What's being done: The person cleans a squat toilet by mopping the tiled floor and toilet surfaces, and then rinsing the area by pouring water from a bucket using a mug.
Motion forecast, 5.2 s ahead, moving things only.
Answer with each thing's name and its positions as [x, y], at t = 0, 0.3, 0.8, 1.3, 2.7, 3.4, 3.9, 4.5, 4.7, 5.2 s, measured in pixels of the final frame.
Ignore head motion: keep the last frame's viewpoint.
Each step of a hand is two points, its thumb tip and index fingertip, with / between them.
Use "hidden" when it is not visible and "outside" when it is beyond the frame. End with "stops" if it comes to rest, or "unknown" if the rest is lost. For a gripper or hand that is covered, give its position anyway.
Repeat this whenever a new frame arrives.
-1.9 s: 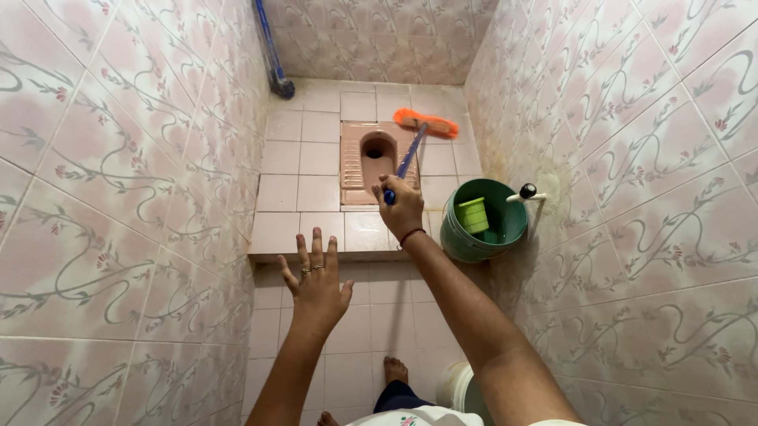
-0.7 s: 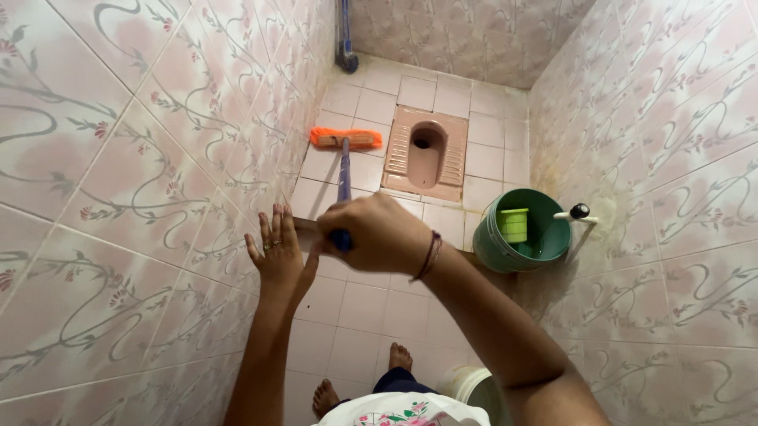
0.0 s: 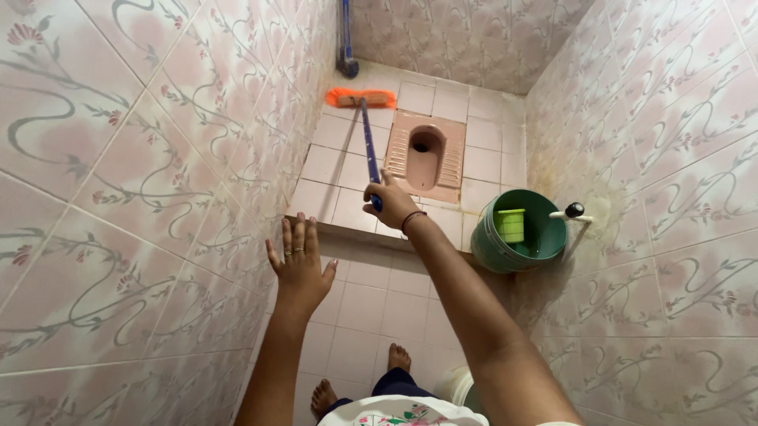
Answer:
blue-handled floor brush with orange bristles: [368, 142] [365, 155] [352, 168] [344, 170] [346, 163] [345, 163] [343, 161] [344, 162] stops
left hand: [334, 262]/[310, 219] [331, 277]/[308, 236] [333, 276]/[319, 254] [316, 253]/[320, 258] [337, 254]/[326, 240] [337, 249]/[325, 237] [331, 245]/[320, 253] [333, 245]/[325, 252] [338, 252]/[329, 258] [336, 253]/[328, 261]
right hand: [364, 209]/[368, 197] [352, 246]/[356, 223] [342, 231]/[332, 234] [325, 243]/[313, 245] [343, 226]/[330, 218] [344, 244]/[331, 217] [347, 232]/[339, 213] [339, 224]/[334, 220] stops

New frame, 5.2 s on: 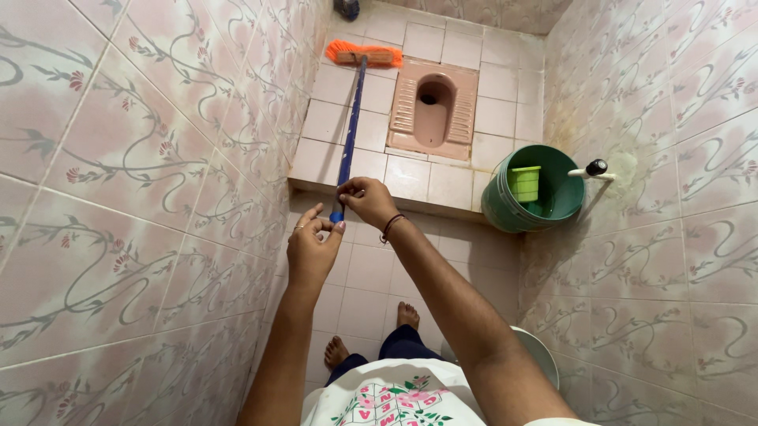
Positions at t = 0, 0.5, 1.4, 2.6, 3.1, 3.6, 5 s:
right hand: [341, 198]/[340, 193] [346, 194]/[345, 195] [352, 186]/[348, 193] [347, 193]/[355, 201] [349, 192]/[353, 197] [351, 182]/[356, 203] [365, 170]/[360, 168]

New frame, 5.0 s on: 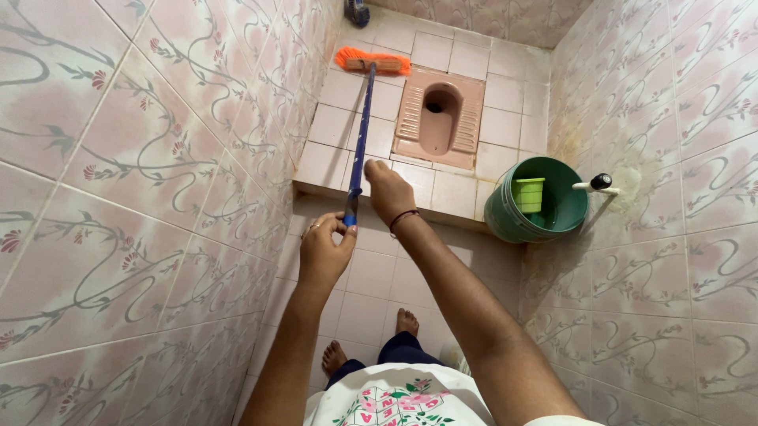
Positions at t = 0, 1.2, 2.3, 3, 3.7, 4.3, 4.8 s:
blue-handled floor brush with orange bristles: [364, 130] [360, 124] [348, 114] [372, 113] [391, 108] [461, 104] [525, 116]
left hand: [353, 229]/[345, 236] [326, 181]/[308, 138] [319, 187]/[301, 137] [326, 215]/[311, 167] [360, 216]/[353, 171] [409, 204]/[412, 159] [425, 200]/[427, 156]
right hand: [374, 177]/[369, 174] [328, 176]/[346, 167] [311, 157]/[333, 147] [371, 192]/[375, 185] [391, 174]/[401, 161] [492, 189]/[486, 172] [514, 184]/[532, 175]

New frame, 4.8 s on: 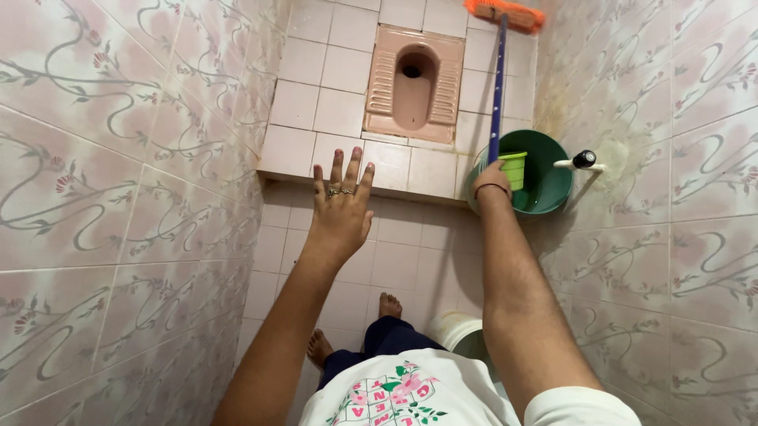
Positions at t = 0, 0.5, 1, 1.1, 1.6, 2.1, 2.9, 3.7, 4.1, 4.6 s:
blue-handled floor brush with orange bristles: [497, 92] [436, 82] [362, 102] [341, 108] [271, 170] [302, 125] [325, 104] [279, 149] [314, 101] [242, 158]
left hand: [372, 214]/[370, 166] [354, 224]/[349, 176] [335, 243]/[331, 197] [321, 249]/[325, 201] [226, 245]/[207, 194] [266, 233]/[255, 185] [270, 233]/[257, 184] [260, 245]/[250, 195] [262, 240]/[254, 193] [266, 240]/[254, 191]
right hand: [487, 171]/[507, 159] [417, 170]/[437, 152] [356, 188]/[381, 169] [335, 197]/[359, 173] [284, 260]/[284, 229] [331, 218]/[331, 218] [342, 207]/[340, 204] [299, 267]/[308, 253] [343, 173]/[335, 167] [227, 153]/[246, 157]

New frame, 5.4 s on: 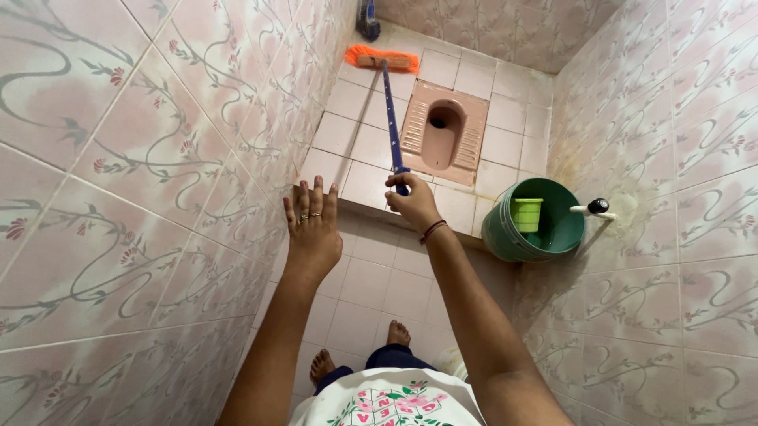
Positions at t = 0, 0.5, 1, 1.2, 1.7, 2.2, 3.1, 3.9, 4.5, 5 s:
blue-handled floor brush with orange bristles: [392, 120] [384, 126] [367, 135] [367, 135] [378, 120] [384, 121] [464, 121] [519, 136] [495, 126] [455, 113]
left hand: [331, 231]/[330, 186] [326, 236]/[324, 192] [321, 237]/[317, 193] [335, 227]/[316, 189] [378, 201]/[351, 162] [391, 180]/[360, 147] [447, 182]/[438, 165] [483, 179]/[469, 166] [416, 186]/[430, 163] [409, 212]/[412, 175]
right hand: [388, 194]/[388, 185] [381, 215]/[373, 201] [353, 212]/[348, 194] [347, 206]/[346, 190] [363, 182]/[359, 161] [375, 168]/[371, 157] [427, 161]/[436, 158] [492, 161]/[477, 164] [448, 139]/[453, 141] [436, 161]/[447, 148]

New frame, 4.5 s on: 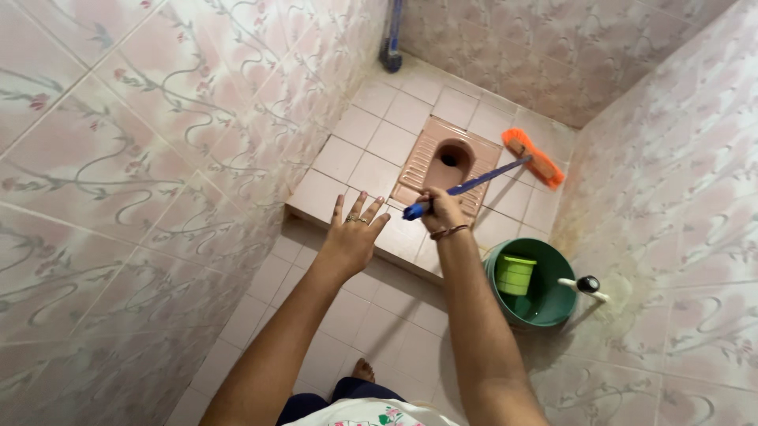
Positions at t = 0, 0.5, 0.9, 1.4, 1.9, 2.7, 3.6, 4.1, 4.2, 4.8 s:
blue-handled floor brush with orange bristles: [476, 182] [432, 163] [395, 168] [346, 198] [307, 211] [356, 169] [345, 177] [314, 202] [309, 204] [331, 203]
left hand: [367, 237]/[386, 215] [356, 262]/[366, 224] [341, 266]/[357, 222] [286, 282]/[293, 239] [269, 294]/[274, 250] [290, 281]/[287, 237] [284, 293]/[278, 247] [274, 308]/[268, 258] [269, 311]/[265, 262] [285, 308]/[285, 260]
right hand: [424, 188]/[431, 190] [404, 210]/[420, 198] [381, 215]/[386, 213] [314, 264]/[342, 245] [269, 279]/[300, 258] [331, 233]/[354, 215] [331, 244]/[343, 227] [297, 290]/[310, 268] [297, 295]/[306, 272] [318, 283]/[329, 266]

